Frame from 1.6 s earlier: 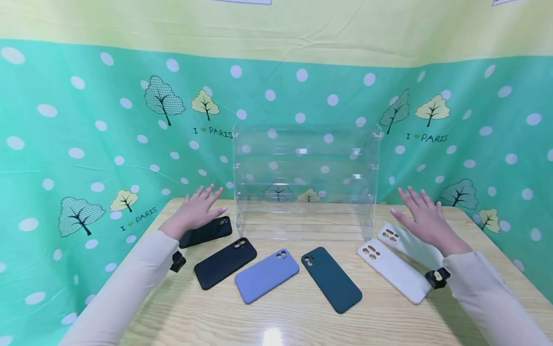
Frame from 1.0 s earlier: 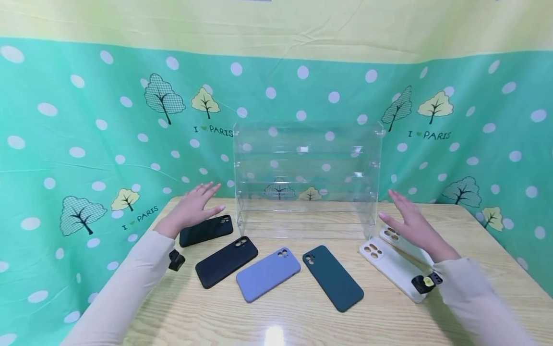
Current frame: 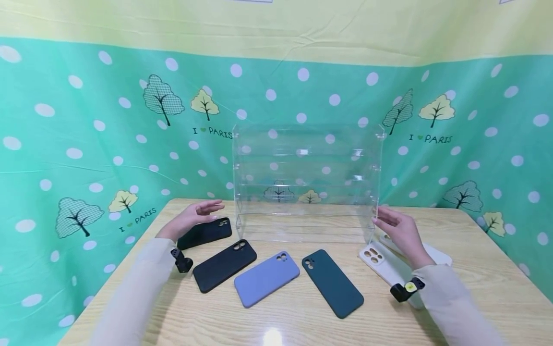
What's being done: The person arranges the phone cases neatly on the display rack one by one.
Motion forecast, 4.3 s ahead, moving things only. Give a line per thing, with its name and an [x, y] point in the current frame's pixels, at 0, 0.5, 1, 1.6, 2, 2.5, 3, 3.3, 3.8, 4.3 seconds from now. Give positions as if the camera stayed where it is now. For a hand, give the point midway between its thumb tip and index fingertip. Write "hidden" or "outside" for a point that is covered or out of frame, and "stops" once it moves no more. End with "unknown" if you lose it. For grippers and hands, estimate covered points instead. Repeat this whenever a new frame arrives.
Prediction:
black phone case with diagonal camera holes: [205, 234] [205, 234] [205, 234] [205, 234] [207, 231] [204, 232] [199, 231] [197, 229] [192, 204] [189, 172]
left hand: [213, 209] [214, 215] [215, 224] [217, 226] [218, 225] [213, 216] [207, 215] [205, 212] [193, 181] [182, 144]

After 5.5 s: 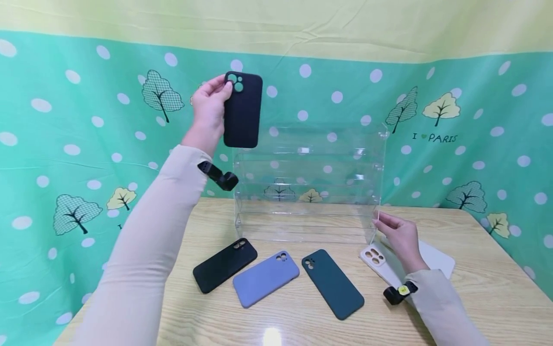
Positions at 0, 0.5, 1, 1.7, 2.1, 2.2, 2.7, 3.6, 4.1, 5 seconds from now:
black phone case with diagonal camera holes: [243, 110] [281, 96] [310, 86] [327, 85] [332, 99] [332, 105] [336, 119] stops
left hand: [226, 76] [262, 65] [287, 60] [306, 62] [317, 74] [317, 79] [324, 93] [302, 101] [273, 165] [238, 243]

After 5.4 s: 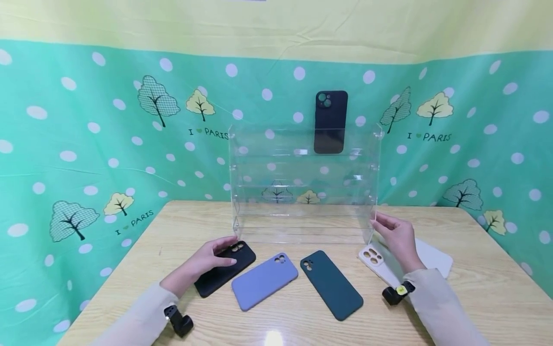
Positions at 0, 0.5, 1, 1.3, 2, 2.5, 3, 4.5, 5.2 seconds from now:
black phone case with vertical camera holes: [225, 269] [226, 268] [226, 268] [225, 268] [225, 269] [223, 268] [219, 271] [243, 120] [255, 87]
left hand: [232, 251] [232, 255] [234, 258] [236, 259] [231, 264] [231, 259] [228, 252] [226, 97] [231, 68]

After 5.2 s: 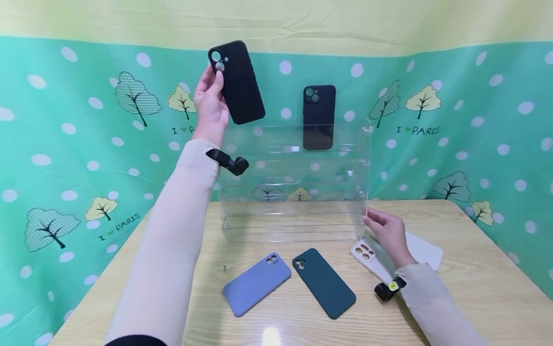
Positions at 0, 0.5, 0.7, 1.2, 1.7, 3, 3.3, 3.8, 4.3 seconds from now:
black phone case with vertical camera holes: [238, 83] [243, 97] [244, 102] [250, 110] [253, 116] stops
left hand: [213, 63] [222, 77] [224, 81] [231, 90] [235, 98] [219, 99] [225, 121] [246, 183] [266, 238]

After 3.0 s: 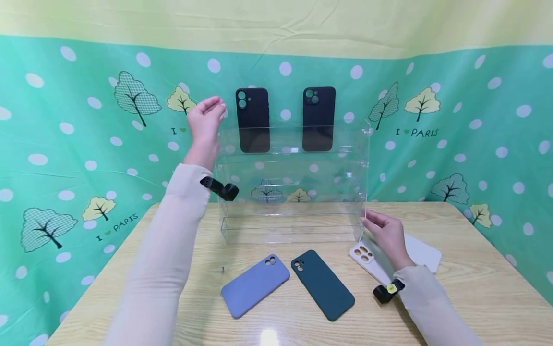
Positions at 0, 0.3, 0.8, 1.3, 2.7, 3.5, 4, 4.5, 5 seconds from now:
lavender phone case: [255, 285] [255, 285] [255, 285] [255, 285] [258, 283] [250, 289] [248, 280] [243, 249] [241, 213]
left hand: [219, 99] [225, 121] [245, 184] [265, 239] [273, 267] [264, 257] [260, 247] [247, 216] [237, 180]

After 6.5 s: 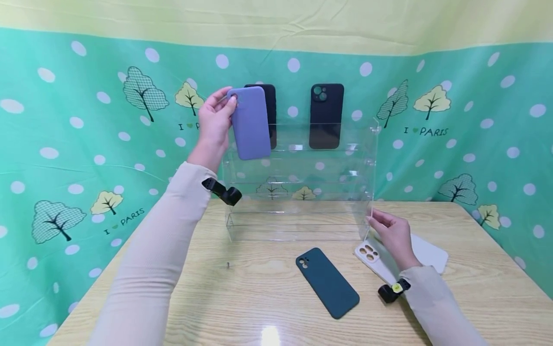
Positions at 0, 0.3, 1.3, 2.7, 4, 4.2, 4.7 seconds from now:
lavender phone case: [251, 123] [253, 119] [255, 140] [259, 153] stops
left hand: [231, 90] [232, 87] [237, 111] [239, 127] [217, 168] [213, 188] [221, 208]

